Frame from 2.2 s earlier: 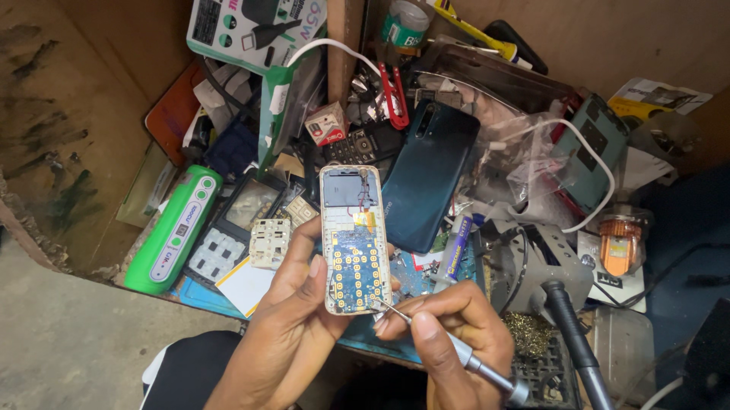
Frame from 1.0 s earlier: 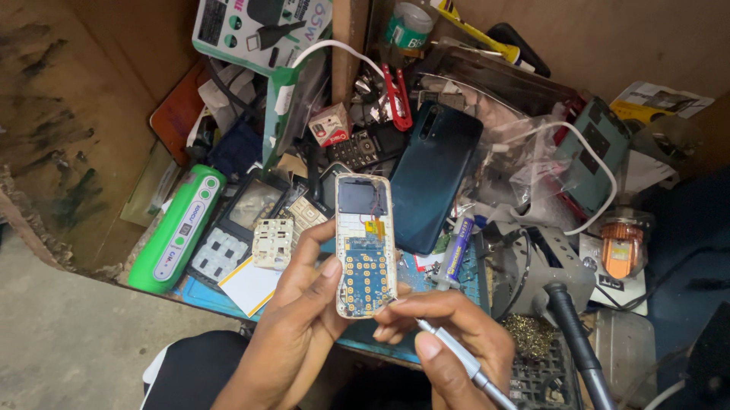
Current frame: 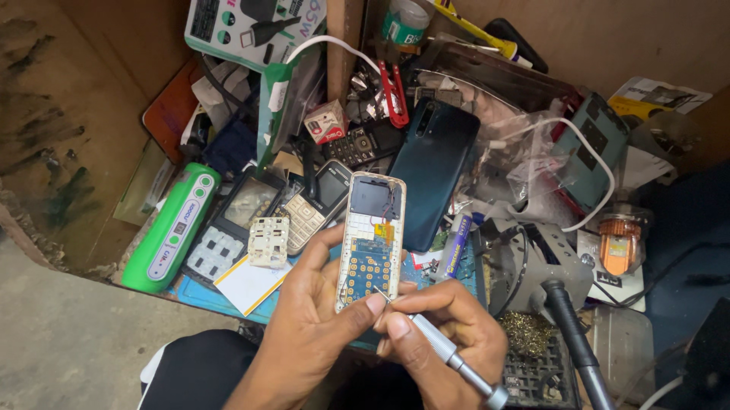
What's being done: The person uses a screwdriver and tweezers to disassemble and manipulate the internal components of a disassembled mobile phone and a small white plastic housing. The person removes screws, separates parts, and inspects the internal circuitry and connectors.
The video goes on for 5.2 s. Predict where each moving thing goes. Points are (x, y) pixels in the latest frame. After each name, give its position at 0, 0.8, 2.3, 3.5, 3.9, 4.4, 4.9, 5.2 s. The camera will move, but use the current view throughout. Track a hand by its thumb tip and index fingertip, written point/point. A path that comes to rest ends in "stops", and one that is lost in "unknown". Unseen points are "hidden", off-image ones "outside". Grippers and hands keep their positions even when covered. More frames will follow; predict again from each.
silver precision screwdriver: (444, 347) (432, 343) (426, 339) (417, 342) stops
left hand: (380, 299)/(364, 229) (379, 294)/(363, 225) (348, 274)/(356, 219) stops
right hand: (397, 320)/(399, 311) (395, 309)/(393, 286) (382, 301)/(392, 286) (375, 305)/(382, 291) (374, 309)/(378, 294) stops

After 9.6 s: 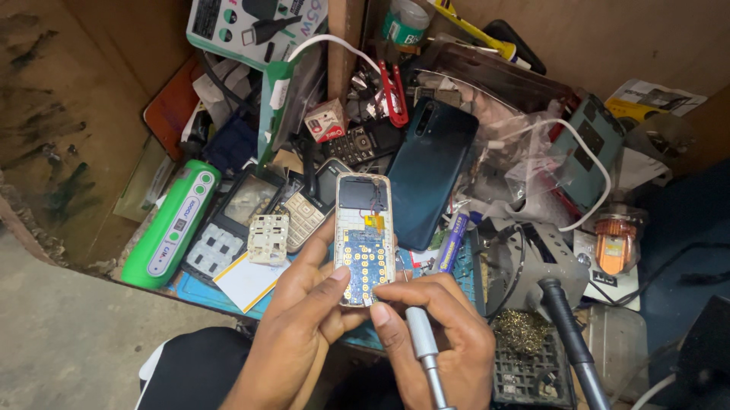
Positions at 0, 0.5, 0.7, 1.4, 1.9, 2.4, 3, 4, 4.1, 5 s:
opened white phone with blue circuit board: (365, 240) (366, 239) (358, 233) (359, 234) (368, 237) (370, 237) (370, 240) (373, 241) (372, 240) (338, 294)
silver precision screwdriver: (423, 342) (422, 342) (442, 341) (429, 350) (426, 351) (427, 350) (425, 350) (424, 349) (425, 348) (427, 388)
left hand: (343, 268)/(348, 212) (346, 270)/(348, 211) (337, 267)/(339, 209) (361, 311)/(347, 209) (365, 313)/(356, 214) (360, 304)/(356, 209) (348, 286)/(351, 210) (350, 289)/(352, 213) (348, 281)/(351, 215) (306, 325)/(318, 268)
right hand: (378, 307)/(380, 290) (377, 308)/(382, 291) (397, 303)/(396, 286) (386, 314)/(383, 289) (380, 315)/(378, 293) (377, 314)/(381, 294) (375, 315)/(380, 300) (376, 315)/(383, 300) (375, 316)/(383, 299) (376, 352)/(384, 338)

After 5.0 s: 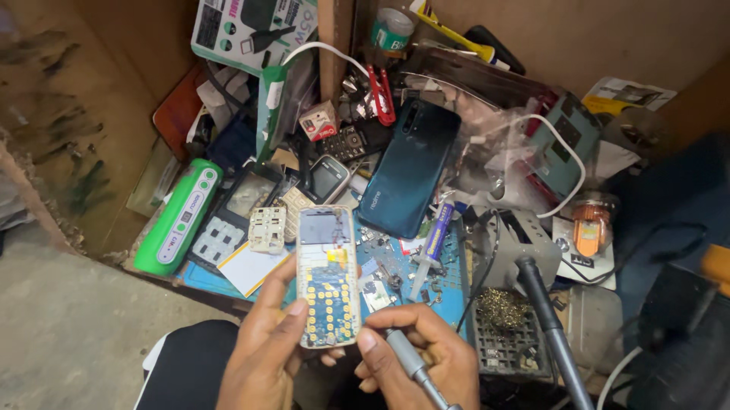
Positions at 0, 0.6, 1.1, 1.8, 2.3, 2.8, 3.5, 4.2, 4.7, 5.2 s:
opened white phone with blue circuit board: (327, 277) (339, 283) (344, 277) (349, 274) (352, 271) (352, 271) (352, 271) (352, 271) (355, 269) (350, 285)
silver precision screwdriver: (411, 360) (417, 357) (410, 352) (407, 352) (428, 365) (417, 368) (419, 366) (440, 365) (441, 373) (447, 372)
small keypad with white back and black keys: (267, 229) (267, 229) (267, 229) (267, 229) (267, 229) (270, 231) (265, 210) (380, 305) (385, 311) (390, 309)
left hand: (297, 303)/(308, 254) (308, 300)/(312, 257) (323, 309)/(307, 258) (340, 298)/(319, 261) (279, 279)/(266, 262) (284, 265)/(266, 217) (254, 244)/(249, 226) (321, 301)/(323, 289) (354, 308)/(327, 286) (335, 331)/(324, 293)
right hand: (363, 328)/(371, 317) (377, 325)/(381, 316) (374, 317)/(382, 310) (384, 317)/(393, 310) (398, 322)/(403, 311) (385, 329)/(389, 319) (389, 326)/(396, 314) (403, 321)/(408, 315) (406, 325)/(412, 319) (413, 326)/(417, 319)

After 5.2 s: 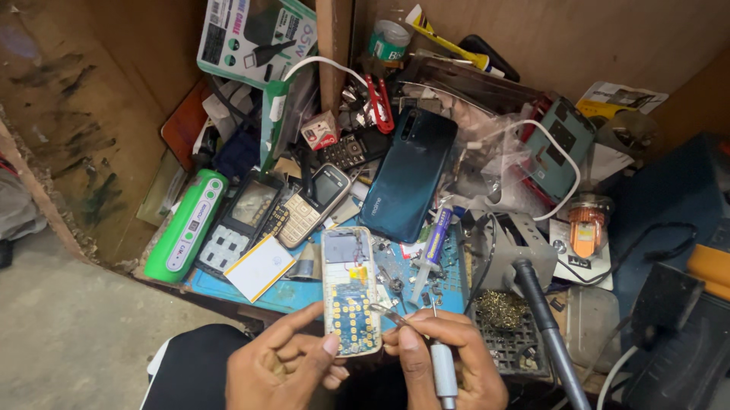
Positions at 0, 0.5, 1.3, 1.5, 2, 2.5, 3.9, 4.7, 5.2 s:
opened white phone with blue circuit board: (350, 292) (283, 246) (291, 237) stops
silver precision screwdriver: (444, 375) (419, 365) (383, 341) (383, 342) (383, 338) (384, 333) (401, 277) (413, 289) (415, 291)
small keypad with white back and black keys: (389, 314) (365, 311) (352, 292) (347, 292) (347, 287) (352, 285) (357, 228) (356, 251) (351, 247)
left hand: (336, 337)/(326, 300) (269, 292)/(262, 264) (275, 294)/(264, 285) (267, 297)/(261, 298) (322, 289)/(327, 288) (325, 286)/(332, 286) (310, 219)/(320, 227) (322, 227)/(338, 222) (321, 228)/(346, 230)
right hand: (411, 330)/(414, 323) (382, 325)/(390, 318) (361, 298)/(370, 294) (364, 298)/(370, 296) (368, 298)/(375, 298) (369, 297)/(377, 294) (376, 234)/(381, 239) (382, 258)/(383, 254) (381, 258)/(379, 249)

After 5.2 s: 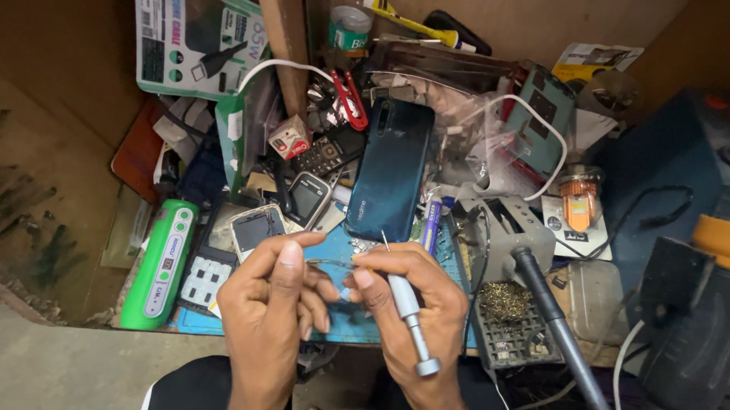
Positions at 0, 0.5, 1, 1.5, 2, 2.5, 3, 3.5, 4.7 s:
silver precision screwdriver: (406, 304) (422, 294) (444, 292) (445, 347) (450, 342) (425, 279) (417, 289) (436, 294) (403, 311)
small keypad with white back and black keys: (330, 264) (316, 264) (326, 264) (335, 285) (330, 282) (324, 271) (337, 269) (316, 250) (316, 255)
left hand: (292, 250)/(322, 245) (300, 258)/(299, 234) (309, 257)/(300, 230) (316, 271)/(310, 244) (312, 269)/(306, 244) (311, 256)/(308, 240) (313, 256)/(317, 235) (315, 253)/(320, 255) (319, 257)/(309, 238)
right hand: (364, 273)/(360, 263) (391, 261)/(376, 236) (428, 240)/(385, 216) (428, 331)/(392, 263) (436, 308)/(379, 260) (394, 237)/(386, 226) (369, 272)/(369, 256) (403, 262)/(396, 242) (364, 296)/(375, 284)

